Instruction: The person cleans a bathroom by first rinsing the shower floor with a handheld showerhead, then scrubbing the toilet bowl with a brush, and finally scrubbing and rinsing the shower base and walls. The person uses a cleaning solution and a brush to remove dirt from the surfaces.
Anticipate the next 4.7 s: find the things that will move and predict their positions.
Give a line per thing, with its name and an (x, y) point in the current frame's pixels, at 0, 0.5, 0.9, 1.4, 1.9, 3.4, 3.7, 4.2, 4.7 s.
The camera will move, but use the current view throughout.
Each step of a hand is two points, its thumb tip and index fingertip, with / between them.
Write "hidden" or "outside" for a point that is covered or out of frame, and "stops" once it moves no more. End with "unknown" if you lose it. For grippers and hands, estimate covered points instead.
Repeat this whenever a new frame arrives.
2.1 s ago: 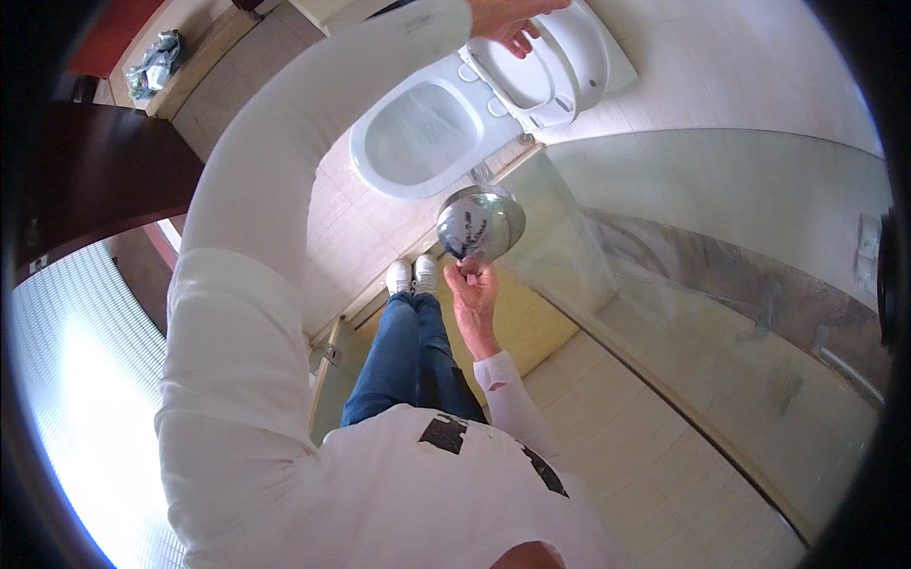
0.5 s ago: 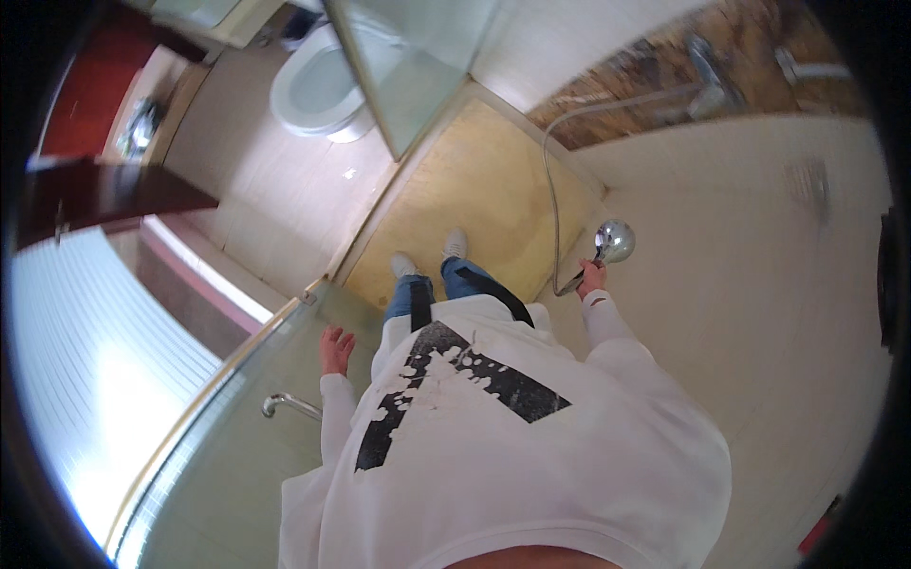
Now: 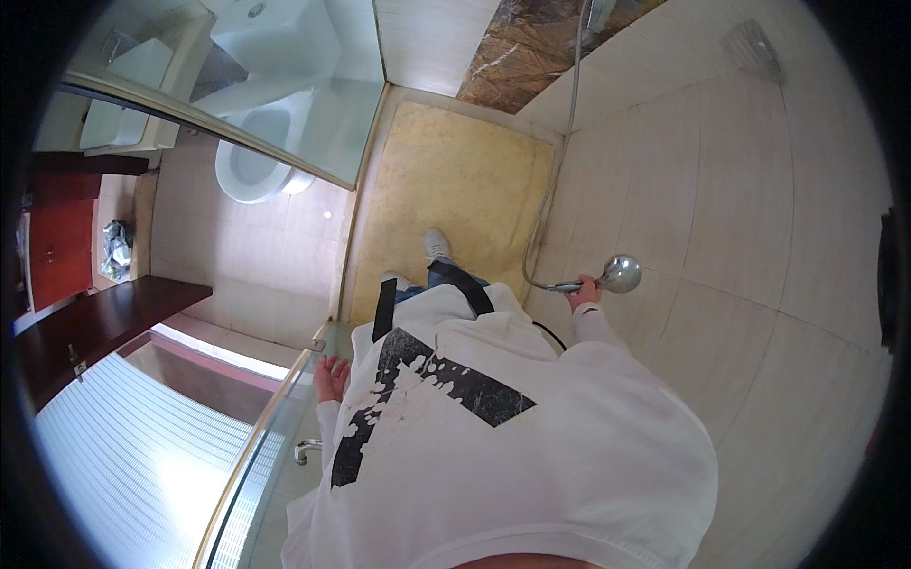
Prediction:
chrome handheld showerhead: (618, 275) (526, 164) (477, 90) (422, 150) (383, 219) (340, 248) (339, 245) (376, 229) (292, 188)
glass shower door with chrome handle: (278, 469) (278, 469) (278, 469) (278, 469) (278, 469) (130, 265) (132, 261) (138, 282) (195, 353)
left hand: (320, 355)/(326, 354) (320, 350)/(327, 350) (350, 368)/(351, 363) (584, 307)/(585, 303) (537, 241)/(537, 242) (101, 188)/(78, 228) (108, 187)/(78, 225) (100, 208)/(75, 258) (172, 404)/(212, 442)
right hand: (578, 276)/(585, 276) (518, 199)/(519, 192) (499, 102)/(501, 100) (451, 138)/(442, 142) (374, 192)/(374, 205) (352, 203)/(335, 207) (354, 202)/(337, 205) (368, 196)/(357, 207) (312, 157)/(301, 160)

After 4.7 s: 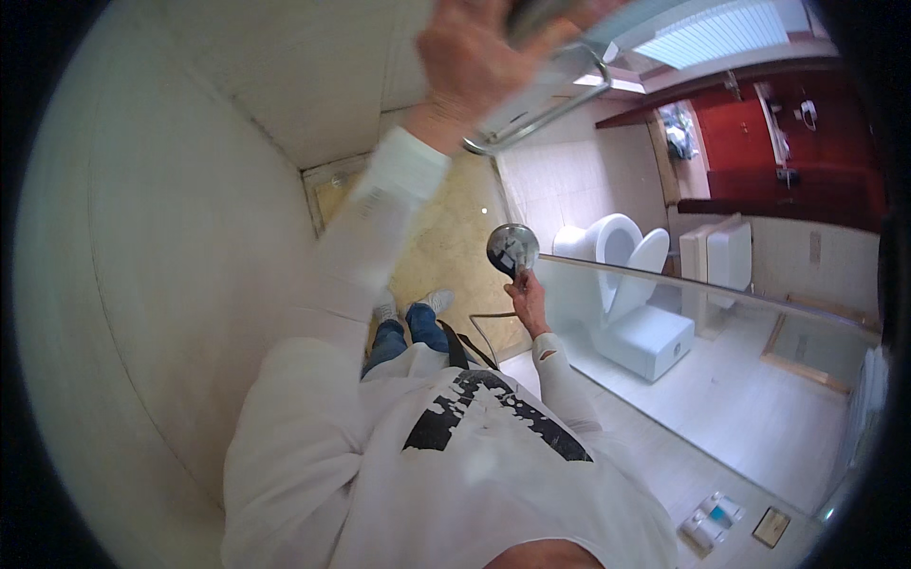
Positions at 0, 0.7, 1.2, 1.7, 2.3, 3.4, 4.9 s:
chrome handheld showerhead: (512, 252) (535, 247) (593, 235) (583, 198) (641, 153) (548, 169) (513, 471)
glass shower door with chrome handle: (548, 71) (452, 51) (421, 26) (404, 9) (409, 4) stops
left hand: (557, 31)/(497, 5) outside outside outside (476, 96)/(493, 76) (509, 117)/(517, 109) (551, 239)/(557, 239)
right hand: (508, 287)/(517, 280) (531, 277)/(542, 265) (573, 262)/(585, 253) (568, 227)/(581, 219) (624, 179)/(632, 180) (526, 195)/(535, 200) (481, 468)/(482, 475)

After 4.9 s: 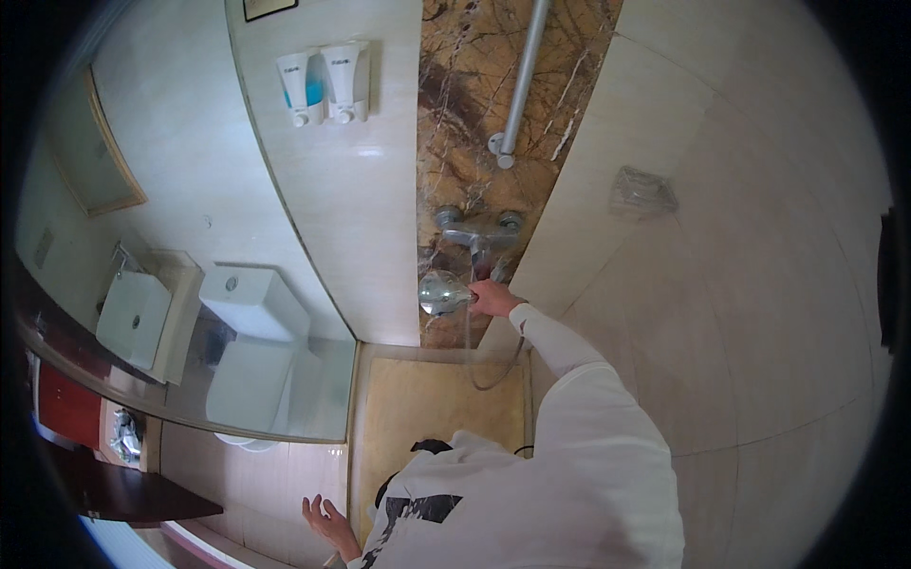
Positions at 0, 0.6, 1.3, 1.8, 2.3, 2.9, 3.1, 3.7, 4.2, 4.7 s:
chrome handheld showerhead: (443, 293) (647, 173) (661, 189) (645, 211) stops
white toilet lid: (251, 384) (251, 384) (251, 384) (251, 384) (251, 384) (251, 384) (262, 390) (235, 350) (258, 315) (264, 312)
white toilet seat: (251, 427) (251, 427) (251, 427) (251, 427) (251, 427) (251, 427) (251, 427) (251, 427) (251, 427) (261, 400)
left hand: (324, 501)/(317, 496) (340, 470)/(337, 464) (344, 487)/(340, 480) (391, 540)/(391, 540) (444, 547)/(439, 550) (248, 564)/(251, 562) outside (191, 518)/(198, 520) (198, 524)/(205, 527) (246, 433)/(251, 443)
right hand: (470, 308)/(472, 297) (629, 218)/(659, 192) (643, 223)/(674, 204) (495, 320)/(493, 299) (328, 466)/(325, 466) (269, 421)/(276, 441) (294, 421)/(286, 434) (271, 360)/(262, 358) (276, 281)/(273, 290) (278, 278)/(273, 280)

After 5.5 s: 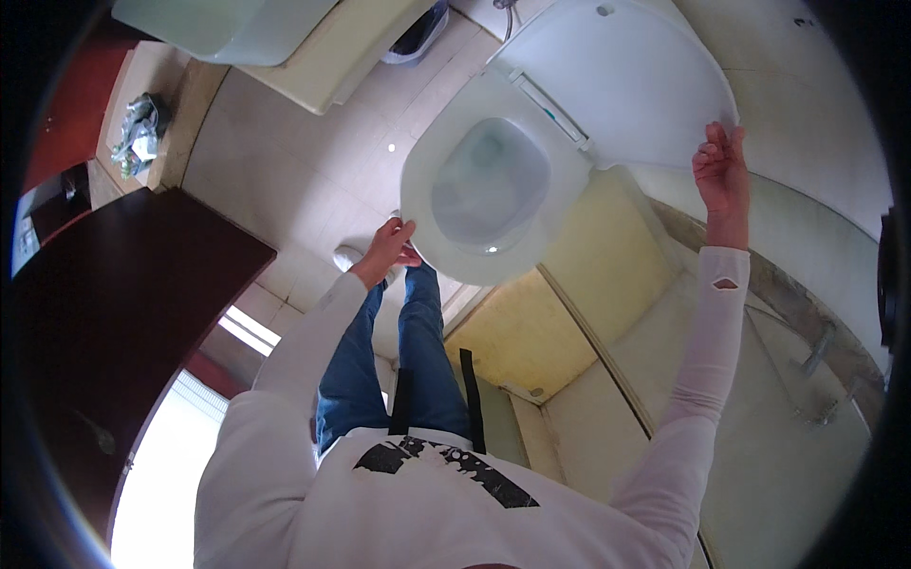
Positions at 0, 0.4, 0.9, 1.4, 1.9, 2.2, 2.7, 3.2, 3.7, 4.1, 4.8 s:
white toilet lid: (626, 83) (652, 87) (655, 88) (668, 78) (665, 65) (633, 76) (610, 85) (605, 104) (490, 91) hidden hidden
white toilet seat: (490, 182) (587, 129) (625, 92) (640, 82) (637, 79) (617, 86) (598, 90) (591, 113) (477, 106) hidden hidden
left hand: (415, 219)/(417, 227) (551, 38)/(568, 66) outside/(610, 26) (606, 13)/outside (622, 35)/(612, 0) (596, 98)/(574, 35) (283, 304)/(270, 289) (259, 327)/(254, 323) (238, 298)/(238, 298) (234, 239)/(238, 242) (153, 175)/(160, 177)
right hand: (737, 130)/(717, 125) (693, 177)/(748, 149) (698, 84)/(740, 78) (689, 93)/(717, 87) (693, 101)/(713, 93) (699, 106)/(718, 89) (676, 102)/(742, 98) (652, 135)/(684, 119) (238, 229)/(243, 224) (175, 128)/(183, 124) (128, 122)/(135, 120)

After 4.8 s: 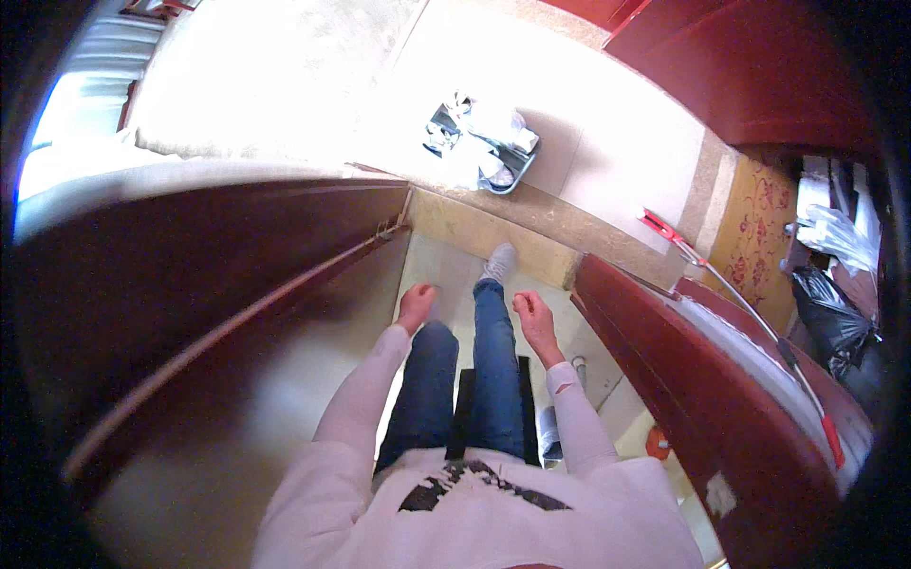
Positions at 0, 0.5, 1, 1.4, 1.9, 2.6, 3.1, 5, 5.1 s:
white toilet brush: (492, 169) (492, 169) (501, 173) (508, 188) (572, 245) (551, 251) (550, 255) (558, 280) (561, 305)
white cleaning solution bottle: (524, 141) (524, 141) (524, 141) (524, 141) (537, 143) (545, 230) (541, 238) (522, 138) (522, 138)
left hand: (432, 289)/(427, 286) (456, 122)/(451, 113) (493, 170)/(486, 183) (513, 151)/(529, 128) (528, 153)/(546, 130) (569, 201)/(557, 236) (568, 218)/(546, 245) (421, 249)/(404, 229) (391, 263)/(393, 269)
right hand: (517, 298)/(517, 297) (498, 214)/(487, 217) (494, 177)/(482, 181) (509, 225)/(499, 220) (547, 278)/(545, 289) (533, 277)/(532, 292) (534, 280)/(532, 296) (534, 316)/(532, 332) (525, 352)/(522, 369)

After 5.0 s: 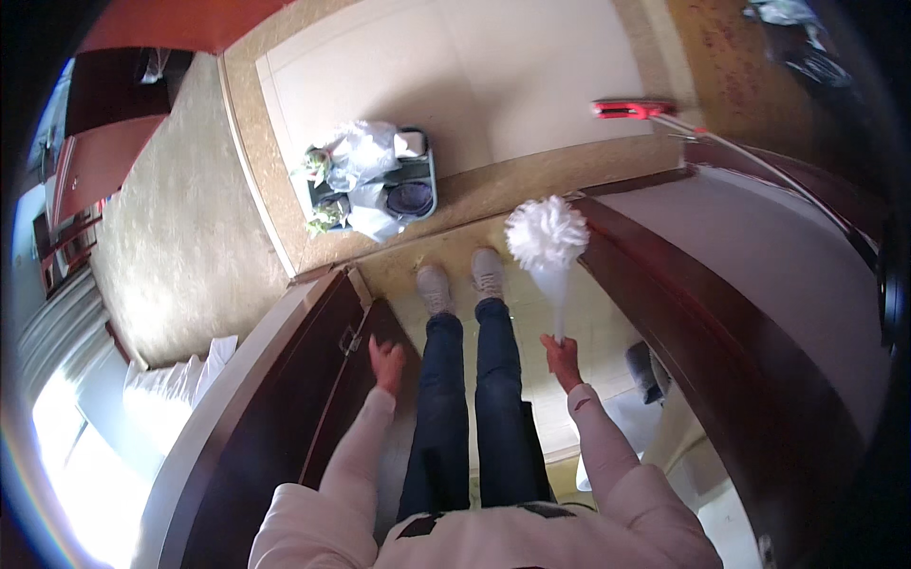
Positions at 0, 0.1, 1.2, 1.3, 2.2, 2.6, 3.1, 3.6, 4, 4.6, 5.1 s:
white toilet brush: (552, 270) (570, 300) (572, 485) (576, 493) (625, 441) (629, 424) (612, 447) (612, 457) (646, 441) (647, 465) (660, 452)
left hand: (398, 336)/(373, 324) (381, 368)/(391, 365) (568, 404)/(562, 389) (620, 447)/(620, 434) (692, 495)/(696, 487) (691, 500)/(698, 490) (691, 496)/(695, 491) stops
right hand: (546, 333)/(553, 350) (555, 377)/(561, 394) (535, 496)/(523, 498) (542, 499)/(530, 499) (614, 453)/(610, 450) (620, 431)/(619, 429) (593, 470)/(603, 461) (598, 477)/(607, 467) (625, 457)/(631, 452) (621, 481)/(628, 478) (633, 460)/(641, 461)

